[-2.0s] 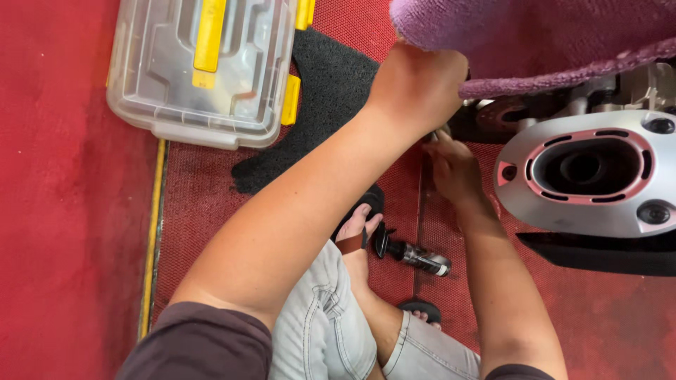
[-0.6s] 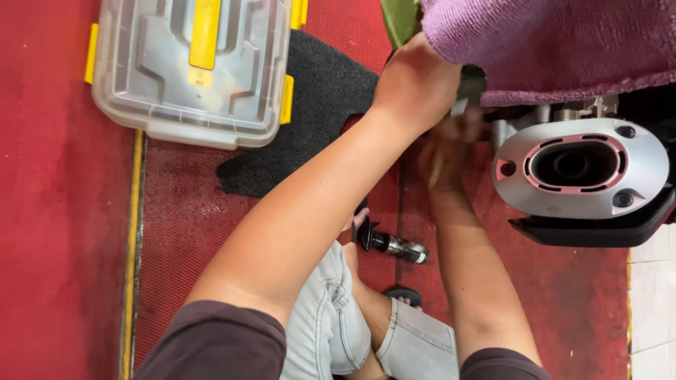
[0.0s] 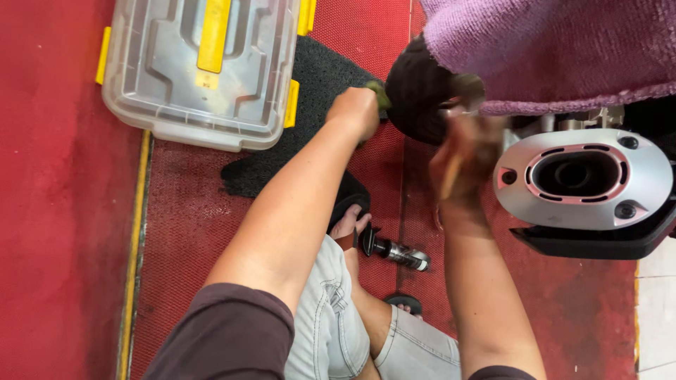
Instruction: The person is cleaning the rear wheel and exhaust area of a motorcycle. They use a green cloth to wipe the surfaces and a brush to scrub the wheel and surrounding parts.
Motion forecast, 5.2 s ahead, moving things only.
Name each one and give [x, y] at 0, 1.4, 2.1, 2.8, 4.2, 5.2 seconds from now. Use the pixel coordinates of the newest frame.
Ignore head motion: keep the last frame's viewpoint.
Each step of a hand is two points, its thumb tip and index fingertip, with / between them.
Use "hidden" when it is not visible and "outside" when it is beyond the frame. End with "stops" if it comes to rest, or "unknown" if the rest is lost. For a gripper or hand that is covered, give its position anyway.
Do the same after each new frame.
green cloth: [377, 95] [387, 36] [377, 62] [393, 39] [392, 87] [398, 37]
wooden-handled brush: [457, 142] [444, 139] [422, 132] [405, 145] [407, 209] [380, 211]
black spray bottle: [397, 252] [397, 252] [397, 252] [397, 252] [397, 252] [446, 152]
motorcycle rear wheel with black tire: [433, 93] [435, 106] [432, 101] [445, 98] [448, 110] [452, 104]
left hand: [368, 114]/[369, 107] [389, 76]/[397, 71] [367, 75]/[381, 56] [391, 78]/[406, 67] [375, 93]/[392, 80] [407, 84]/[421, 73]
right hand: [430, 130]/[428, 120] [429, 112]/[434, 103] [423, 121]/[422, 111] [412, 131]/[409, 122] [404, 232]/[412, 204] [417, 130]/[435, 127]

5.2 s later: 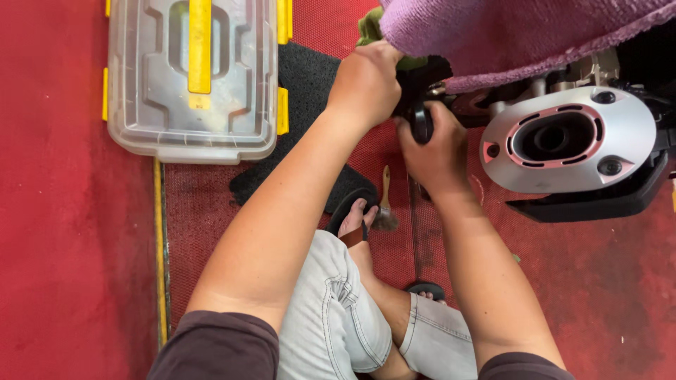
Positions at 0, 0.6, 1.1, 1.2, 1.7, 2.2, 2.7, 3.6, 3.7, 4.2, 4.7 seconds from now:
green cloth: [372, 27] [377, 74] [357, 28] [363, 26] [345, 20] [375, 28] [379, 55] outside [365, 2] [369, 23] [370, 65]
wooden-handled brush: [386, 201] [386, 201] [404, 159] [415, 128] [392, 125] [393, 123] [431, 126] [379, 130] [411, 123] [408, 118] [379, 124]
black spray bottle: [423, 132] [418, 247] stops
motorcycle rear wheel with black tire: [435, 84] [431, 89] [431, 87] [431, 87] [432, 87] [433, 93] [422, 90] [429, 91] [427, 86] [425, 86] [430, 94]
left hand: [387, 72]/[401, 59] [365, 90]/[377, 72] [346, 54]/[354, 21] [351, 53]/[362, 19] [368, 48]/[378, 11] [386, 73]/[403, 61] [364, 86]/[387, 65] [368, 40]/[376, 7] [377, 44]/[384, 16] [377, 55]/[390, 40] [356, 84]/[373, 64]
right hand: [403, 116]/[421, 110] [399, 207]/[420, 189] [396, 164]/[405, 148] [411, 147]/[417, 138] [387, 122]/[389, 106] [390, 130]/[394, 114] [403, 134]/[403, 120] [390, 118]/[392, 111] [407, 105]/[410, 99] [418, 96]/[422, 90] [388, 111]/[389, 99]

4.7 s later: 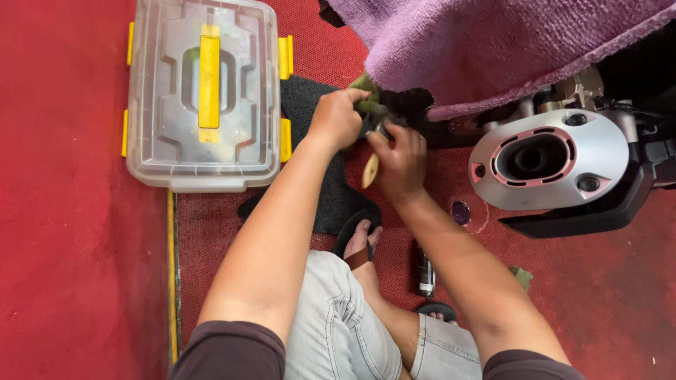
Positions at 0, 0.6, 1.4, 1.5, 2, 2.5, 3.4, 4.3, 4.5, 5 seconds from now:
green cloth: [365, 93] [349, 62] [353, 133] [347, 121] [352, 133] [356, 145] [356, 76] [342, 168] [353, 188] [417, 201]
wooden-handled brush: [375, 148] [397, 143] [399, 142] [391, 148] [429, 141] [420, 143] [408, 142] [418, 238] [402, 233] [402, 233]
motorcycle rear wheel with black tire: [425, 116] [429, 120] [435, 114] [435, 114] [413, 115] [404, 115] [409, 115] [429, 136] stops
left hand: [353, 111]/[369, 91] [385, 81]/[392, 60] [348, 110]/[355, 95] [345, 97]/[350, 82] [376, 92]/[379, 90] [355, 131]/[367, 114] [347, 80]/[357, 51] [348, 138]/[347, 136] [367, 151]/[365, 149] [435, 211]/[426, 159]
right hand: [385, 134]/[384, 123] [390, 129]/[394, 123] [392, 126]/[392, 119] [392, 131]/[392, 124] [416, 115]/[416, 108] [416, 117]/[414, 109] [406, 125]/[401, 114] [415, 238]/[421, 224] [411, 225]/[419, 210] [429, 231]/[419, 220]

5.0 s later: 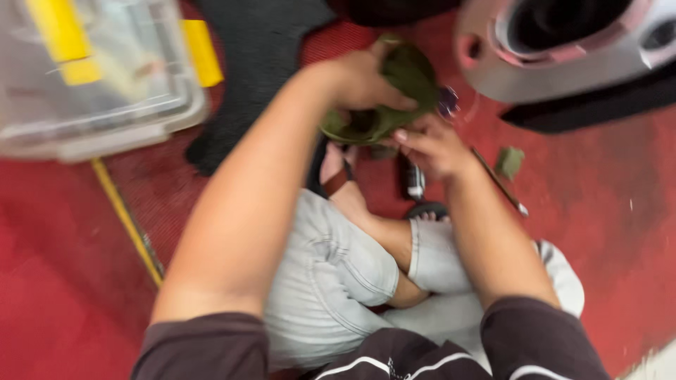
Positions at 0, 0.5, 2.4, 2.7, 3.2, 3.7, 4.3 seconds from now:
green cloth: [389, 95] [321, 84] [372, 106] [422, 164] [424, 171] [517, 177] hidden
small olive sponge: [509, 163] [505, 156] [474, 95] [483, 102] [458, 88] [510, 52] [501, 15]
left hand: [411, 103]/[393, 35] [321, 74]/[319, 54] [393, 61]/[386, 65] [456, 97]/[447, 99] [478, 93]/[452, 93] [506, 64]/[508, 32] [508, 44]/[511, 5]
right hand: [407, 128]/[395, 117] [493, 157]/[510, 148] [481, 105]/[485, 96] [493, 121]/[485, 116] [482, 137]/[467, 129] [526, 153]/[513, 145] [514, 154]/[511, 148]

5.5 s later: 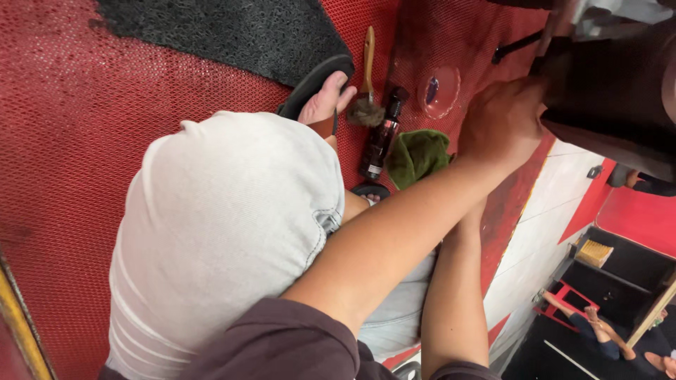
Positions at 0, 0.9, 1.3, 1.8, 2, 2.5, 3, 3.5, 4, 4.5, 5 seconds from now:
green cloth: [417, 156] [450, 180] [420, 154] [415, 138] [452, 169] [419, 153] [419, 156] [419, 153] [418, 148] [408, 163] [419, 183]
small olive sponge: [551, 65] [622, 12] [594, 73] [636, 16] [632, 21] [590, 72] [661, 117] [595, 28] [562, 68] [502, 120] [443, 91]
left hand: [535, 119]/[548, 103] [591, 32]/[616, 12] [577, 99]/[598, 53] [622, 34]/[641, 10] [622, 39]/[642, 16] [587, 107]/[590, 70] [665, 164]/[627, 72] [589, 82]/[593, 55] [540, 106]/[554, 72] [496, 139]/[461, 117] [427, 132]/[406, 131]
right hand: [459, 158]/[458, 156] [460, 160]/[460, 158] [459, 147]/[459, 145] [461, 154]/[460, 151] [463, 150]/[461, 148] [460, 150]/[460, 149] [460, 152]/[459, 151] [461, 142]/[461, 143] [460, 156]/[463, 153] [502, 129]/[487, 123] [449, 90]/[451, 78]

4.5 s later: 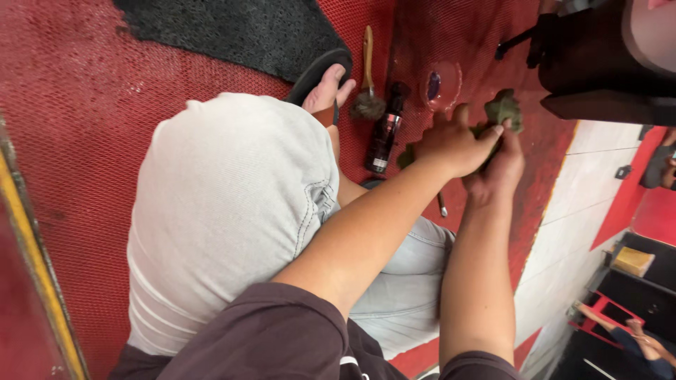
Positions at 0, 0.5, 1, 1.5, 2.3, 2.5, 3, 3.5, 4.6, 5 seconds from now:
green cloth: [412, 157] [425, 177] [421, 178] [425, 176] [422, 175] [420, 176] [423, 174] [421, 175] [401, 103] hidden
small olive sponge: [504, 110] [444, 87] [493, 106] [562, 99] [542, 107] [537, 84] [577, 63] [558, 83] outside outside
left hand: [496, 126]/[462, 109] [430, 127]/[410, 128] [433, 122]/[413, 125] [442, 108]/[416, 111] [443, 101]/[415, 101] [440, 102]/[414, 101] [442, 104]/[412, 104] [440, 103]/[411, 101] [436, 87]/[408, 92] [438, 76]/[410, 84]
right hand: [504, 119]/[489, 114] [450, 86]/[451, 74] [497, 114]/[490, 96] [581, 107]/[585, 79] [547, 98]/[557, 80] [544, 99]/[546, 78] [578, 94]/[576, 70] [554, 111]/[562, 77] outside outside

